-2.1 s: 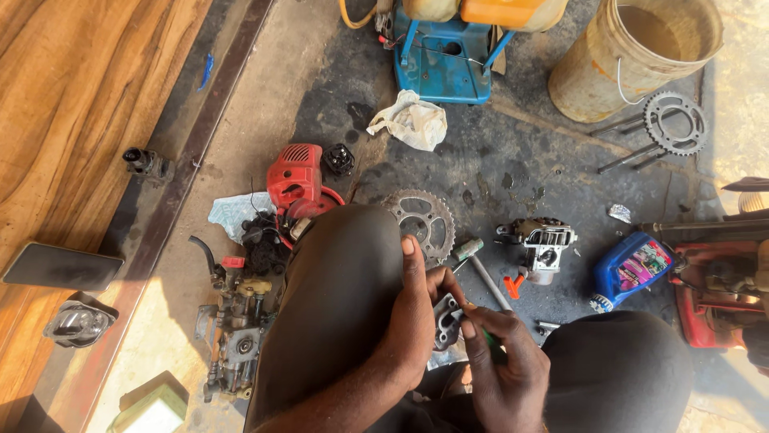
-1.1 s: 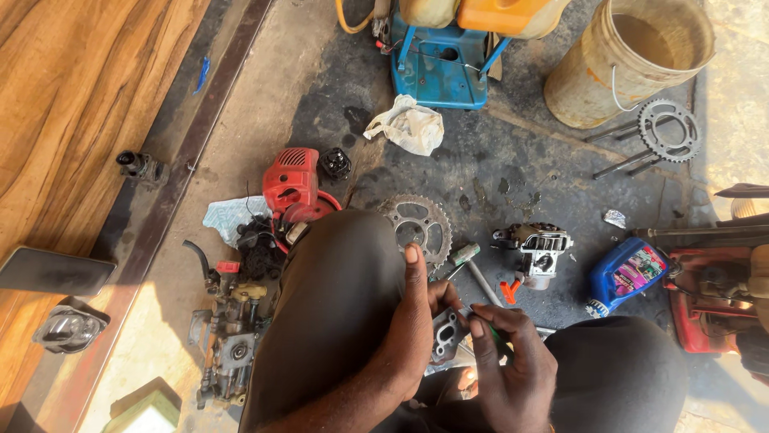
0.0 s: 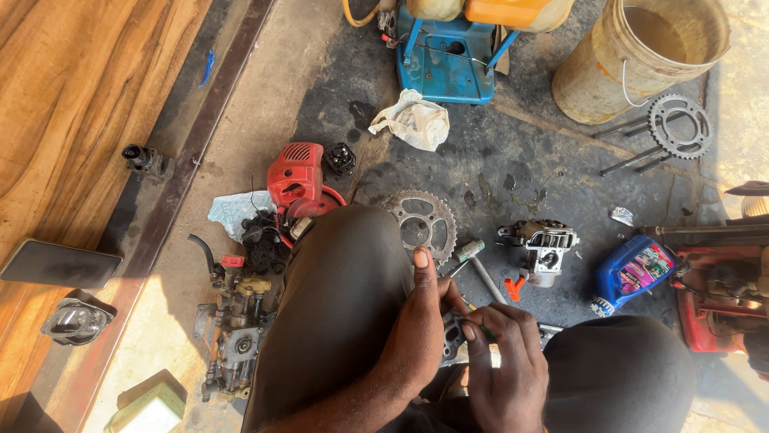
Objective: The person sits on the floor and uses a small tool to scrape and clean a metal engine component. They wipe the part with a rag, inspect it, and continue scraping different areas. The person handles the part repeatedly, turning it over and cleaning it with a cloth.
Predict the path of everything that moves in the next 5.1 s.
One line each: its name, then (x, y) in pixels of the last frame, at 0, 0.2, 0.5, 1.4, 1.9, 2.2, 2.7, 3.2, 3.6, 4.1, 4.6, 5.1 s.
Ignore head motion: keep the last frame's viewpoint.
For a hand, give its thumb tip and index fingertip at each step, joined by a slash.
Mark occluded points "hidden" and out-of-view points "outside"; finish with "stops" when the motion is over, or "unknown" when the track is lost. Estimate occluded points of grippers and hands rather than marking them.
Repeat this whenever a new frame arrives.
small grey engine intake flange: (452, 334) (449, 332) (452, 334) (451, 330) (449, 321) (450, 330) (450, 333) (451, 332) (450, 325) (450, 327) (449, 318) (451, 305)
green-handled scraper blade: (484, 331) (470, 336) (483, 329) (475, 327) (467, 355) (474, 347) (485, 334) (491, 336) (467, 349) (484, 342) stops
left hand: (413, 254)/(448, 321) (410, 257)/(451, 323) (414, 258)/(451, 323) (412, 255)/(449, 319) (412, 254)/(447, 319) (413, 253)/(450, 319) (417, 252)/(449, 321) (416, 254)/(450, 322) (416, 254)/(448, 324) (412, 252)/(449, 321) (405, 250)/(449, 312) (433, 250)/(457, 285)
right hand: (467, 333)/(477, 320) (464, 331)/(475, 320) (468, 333)/(475, 322) (461, 334)/(472, 323) (454, 337)/(467, 326) (470, 325)/(481, 319) (464, 332)/(475, 320) (472, 330)/(484, 322) (458, 337)/(471, 328) (457, 341)/(471, 332) (458, 341)/(469, 340) (493, 316)/(497, 309)

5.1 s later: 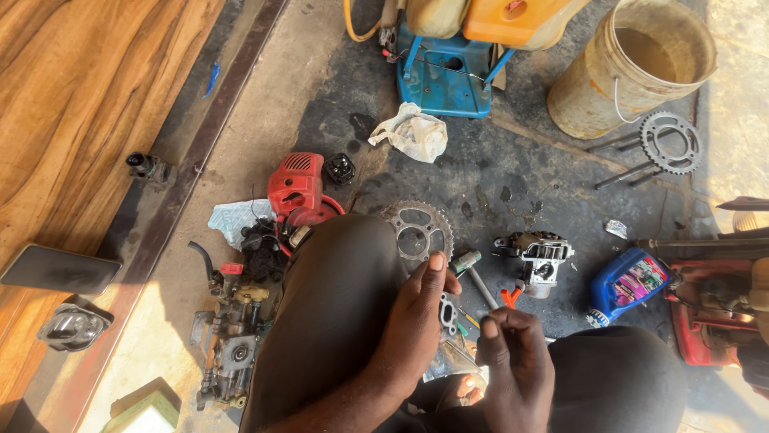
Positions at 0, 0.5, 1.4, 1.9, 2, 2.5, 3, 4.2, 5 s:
small grey engine intake flange: (447, 314) (450, 319) (470, 356) (469, 368) (468, 370) (437, 364) (440, 363) (438, 358) (431, 355)
green-handled scraper blade: (481, 349) (491, 321) (562, 318) (536, 321) (524, 340) (474, 386) hidden hidden hidden
left hand: (430, 260)/(454, 295) (444, 304)/(448, 288) (478, 384)/(493, 331) unknown
right hand: (489, 326)/(493, 319) (487, 325)/(489, 316) (567, 321)/(563, 315) (543, 337)/(541, 325) (530, 354)/(529, 341) (459, 377)/(470, 369) (464, 366)/(469, 361) (455, 360)/(460, 354) (453, 354)/(456, 350)

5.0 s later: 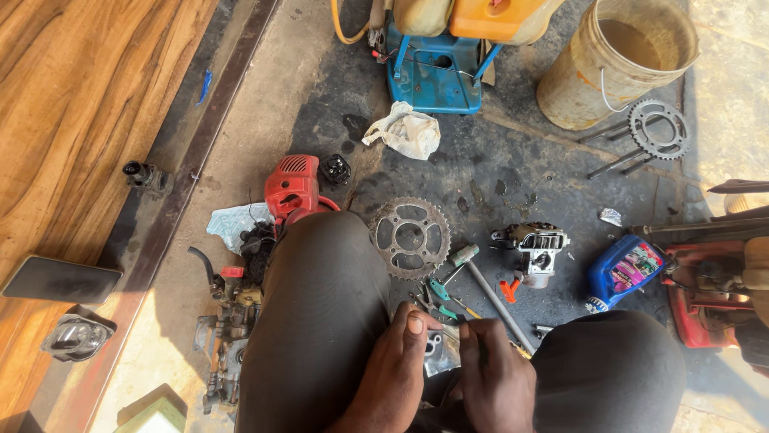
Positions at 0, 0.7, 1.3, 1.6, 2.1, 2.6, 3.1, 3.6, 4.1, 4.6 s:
small grey engine intake flange: (433, 345) (431, 344) (434, 341) (438, 328) (486, 233) (481, 245) (480, 245) stops
green-handled scraper blade: hidden hidden hidden hidden (551, 232) (521, 256) (522, 267) (513, 268) (500, 278) (487, 288)
left hand: (407, 307)/(435, 330) (403, 303)/(432, 329) (401, 303)/(433, 331) (417, 295)/(443, 313) (457, 180)/(508, 218) (440, 195)/(502, 233) (438, 198)/(499, 234) stops
right hand: (455, 344)/(458, 340) (453, 340)/(458, 336) (454, 345)/(455, 341) (474, 326)/(477, 324) (563, 237)/(552, 236) (497, 250)/(509, 243) (501, 251)/(513, 252) (488, 262)/(498, 260) (486, 259)/(500, 257) (483, 268)/(491, 264)

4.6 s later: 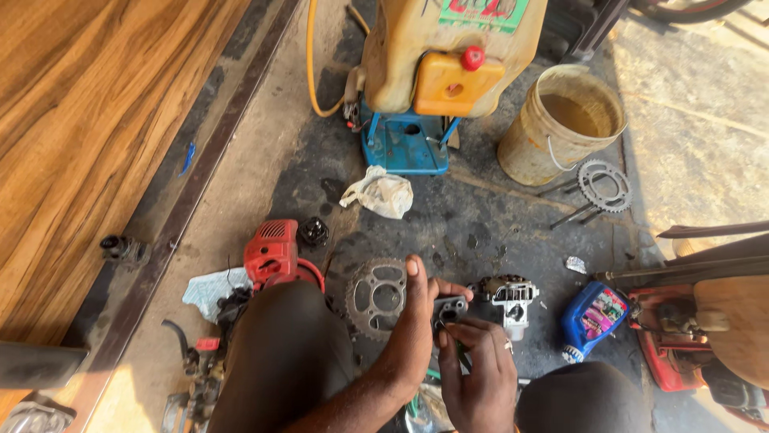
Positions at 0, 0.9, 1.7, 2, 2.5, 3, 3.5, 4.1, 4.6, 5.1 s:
green-handled scraper blade: (461, 351) (483, 335) (488, 301) (493, 299) (479, 319) (460, 346) (468, 341) (477, 334) (460, 349) (496, 325)
left hand: (405, 266)/(467, 300) (408, 267)/(467, 295) (418, 260)/(462, 291) (417, 259)/(460, 299) (416, 262)/(463, 306) (410, 266)/(462, 301) (408, 262)/(462, 303) (410, 264)/(466, 298) (409, 262)/(467, 296) (423, 266)/(467, 302)
right hand: (456, 330)/(463, 327) (459, 324)/(471, 319) (487, 304)/(494, 302) (488, 307)/(492, 301) (465, 317)/(474, 314) (449, 324)/(458, 321) (444, 329)/(456, 325) (464, 322)/(474, 319) (440, 339)/(449, 330) (492, 308)/(501, 307)

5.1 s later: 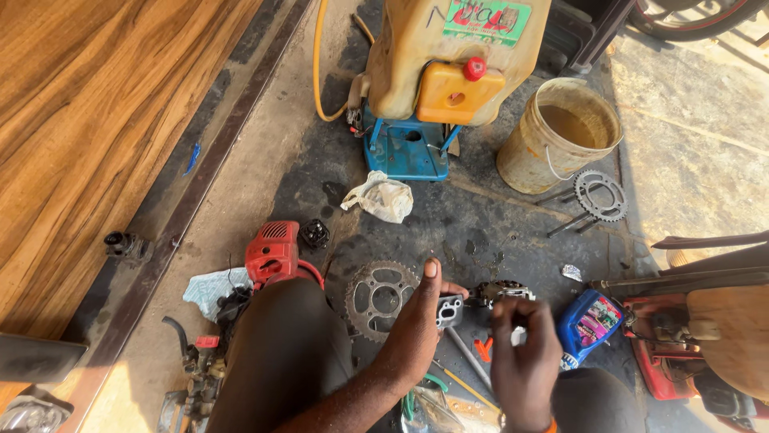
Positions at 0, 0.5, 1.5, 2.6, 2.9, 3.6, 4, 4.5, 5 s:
small grey engine intake flange: (448, 312) (463, 315) (462, 384) (410, 346) (415, 347) (422, 350) (421, 347) (420, 348) (416, 331)
green-handled scraper blade: (494, 328) (523, 310) (559, 340) (458, 364) (451, 360) (448, 361) (459, 357) (459, 361) (522, 368)
left hand: (423, 268)/(465, 304) (439, 303)/(481, 297) (440, 366)/(476, 357) (404, 315)/(421, 335) (405, 318)/(423, 336) (405, 326)/(424, 337) (402, 324)/(424, 336) (404, 325)/(423, 337) (397, 306)/(432, 324)
right hand: (490, 311)/(498, 310) (524, 307)/(524, 308) (574, 316)/(566, 315) (440, 366)/(444, 352) (442, 365)/(441, 351) (437, 368)/(441, 355) (449, 363)/(450, 351) (443, 363)/(450, 353) (520, 341)/(521, 329)

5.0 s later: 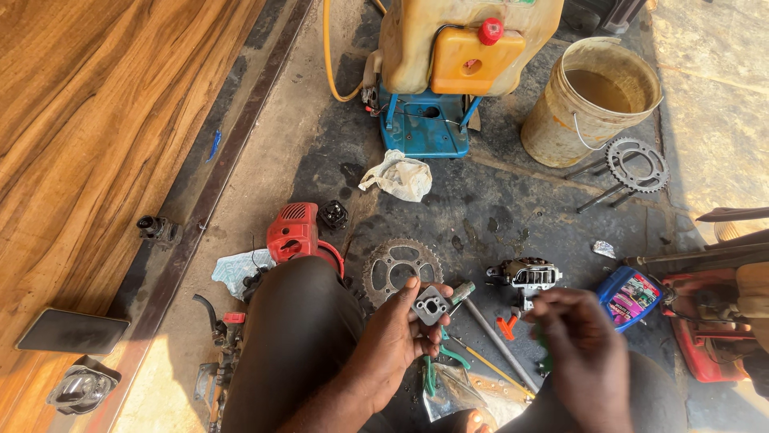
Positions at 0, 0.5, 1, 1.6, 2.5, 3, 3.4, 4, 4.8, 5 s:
small grey engine intake flange: (430, 306) (446, 314) (449, 346) (450, 353) (458, 357) (452, 352) (453, 345) (457, 352) (449, 360) (447, 357)
green-handled scraper blade: (543, 343) (671, 421) (503, 354) (494, 357) (491, 361) (498, 378) (488, 377) stops
left hand: (410, 281)/(447, 298) (432, 286)/(450, 310) (450, 304)/(465, 352) (453, 309)/(463, 361) (452, 339)/(468, 341) (455, 343)/(470, 339) (458, 346)/(471, 338) (460, 344)/(467, 337) (452, 333)/(468, 346) (455, 337)/(465, 345)
right hand: (541, 316)/(542, 303) (643, 380)/(650, 377) (487, 363)/(489, 347) (483, 364)/(483, 346) (485, 368)/(488, 354) (475, 369)/(488, 359) (472, 376)/(480, 368) (477, 377)/(484, 366) (473, 372)/(481, 363) (468, 377)/(478, 366)

